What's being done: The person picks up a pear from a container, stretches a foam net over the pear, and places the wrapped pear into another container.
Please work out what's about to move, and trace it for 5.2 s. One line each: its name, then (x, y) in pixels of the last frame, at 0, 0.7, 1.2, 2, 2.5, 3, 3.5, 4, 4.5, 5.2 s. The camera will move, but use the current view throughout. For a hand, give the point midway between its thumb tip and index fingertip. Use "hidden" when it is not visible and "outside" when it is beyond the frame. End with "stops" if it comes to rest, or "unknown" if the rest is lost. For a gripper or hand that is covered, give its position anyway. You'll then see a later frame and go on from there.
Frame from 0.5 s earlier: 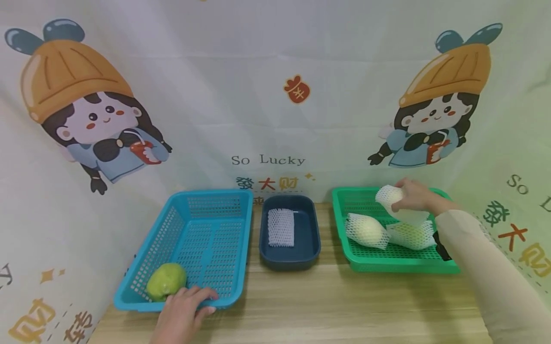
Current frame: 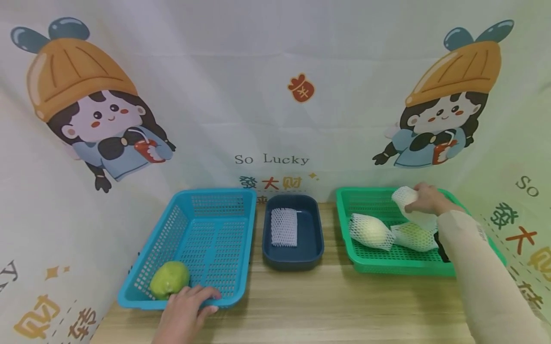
pale pear wrapped in white foam net: (396, 209) (382, 213) stops
left hand: (218, 294) (218, 294) (218, 294) (218, 295) (218, 295) (218, 295) (218, 294) (218, 295) (219, 291) (206, 255)

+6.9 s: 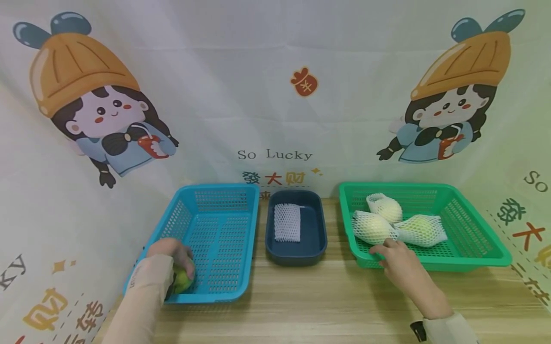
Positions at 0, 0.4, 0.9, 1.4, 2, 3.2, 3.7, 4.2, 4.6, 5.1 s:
green pear: (176, 275) (188, 270) (200, 260) (206, 240) (242, 241) (307, 308) (309, 293) stops
left hand: (191, 261) (198, 256) (211, 247) (213, 225) (245, 228) (306, 296) (306, 284) stops

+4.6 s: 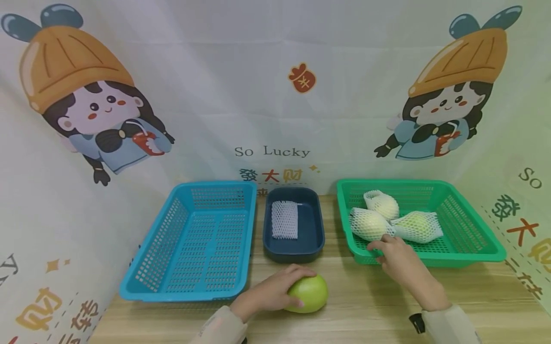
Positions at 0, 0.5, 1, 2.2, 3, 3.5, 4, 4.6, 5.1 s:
green pear: (307, 293) (306, 294) (305, 288) (300, 278) stops
white foam net sleeve: (285, 220) (285, 220) (285, 220) (285, 220) (284, 219) (287, 218) (299, 222) (301, 219) (300, 206)
left hand: (302, 279) (301, 280) (301, 263) (282, 246) stops
right hand: (359, 250) (356, 251) (354, 249) (288, 218) (276, 220) (275, 233) (286, 235) (292, 219) (296, 210)

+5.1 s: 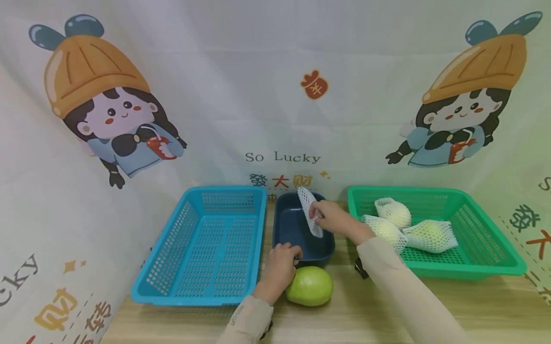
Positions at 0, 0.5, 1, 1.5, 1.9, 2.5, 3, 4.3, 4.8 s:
green pear: (309, 286) (309, 286) (309, 286) (309, 286) (309, 286) (310, 286) (309, 286) (327, 306) (327, 306)
white foam net sleeve: (310, 212) (322, 219) (338, 256) (355, 279) (362, 280) (367, 286) (371, 286) (383, 289) (379, 292)
left hand: (291, 253) (291, 252) (292, 252) (293, 252) (295, 253) (293, 278) (282, 287) (323, 283) (321, 295)
right hand: (306, 216) (320, 227) (343, 253) (362, 266) (370, 268) (375, 272) (379, 273) (386, 266) (376, 262)

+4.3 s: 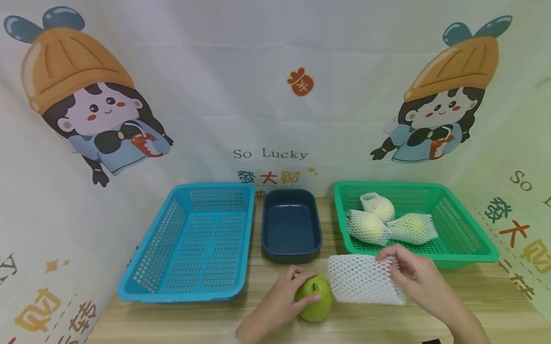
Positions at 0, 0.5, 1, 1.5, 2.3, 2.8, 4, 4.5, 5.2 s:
white foam net sleeve: (366, 279) (362, 282) (352, 282) (336, 289) (322, 298) (319, 295) (317, 290) (317, 291) (315, 296)
left hand: (310, 276) (308, 287) (311, 290) (310, 289) (309, 289) (308, 290) (304, 283) (302, 283) (299, 288)
right hand: (369, 257) (360, 254) (343, 255) (321, 259) (305, 269) (311, 259) (310, 284) (312, 286) (313, 289)

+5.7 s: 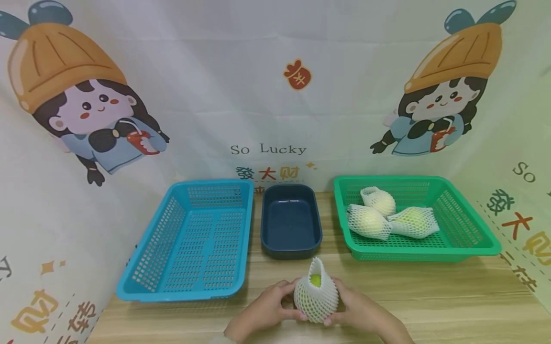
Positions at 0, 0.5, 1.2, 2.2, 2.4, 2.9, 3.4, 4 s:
green pear: (316, 297) (316, 299) (315, 298) (315, 296) (315, 295) (310, 291) (320, 297) (330, 296)
white foam net sleeve: (316, 294) (316, 297) (315, 297) (315, 296) (315, 296) (310, 291) (318, 297) (329, 296)
left hand: (298, 288) (298, 288) (305, 285) (303, 286) (301, 286) (296, 282) (286, 278) (295, 294)
right hand: (315, 288) (317, 288) (312, 285) (312, 282) (310, 283) (306, 281) (315, 282) (333, 276)

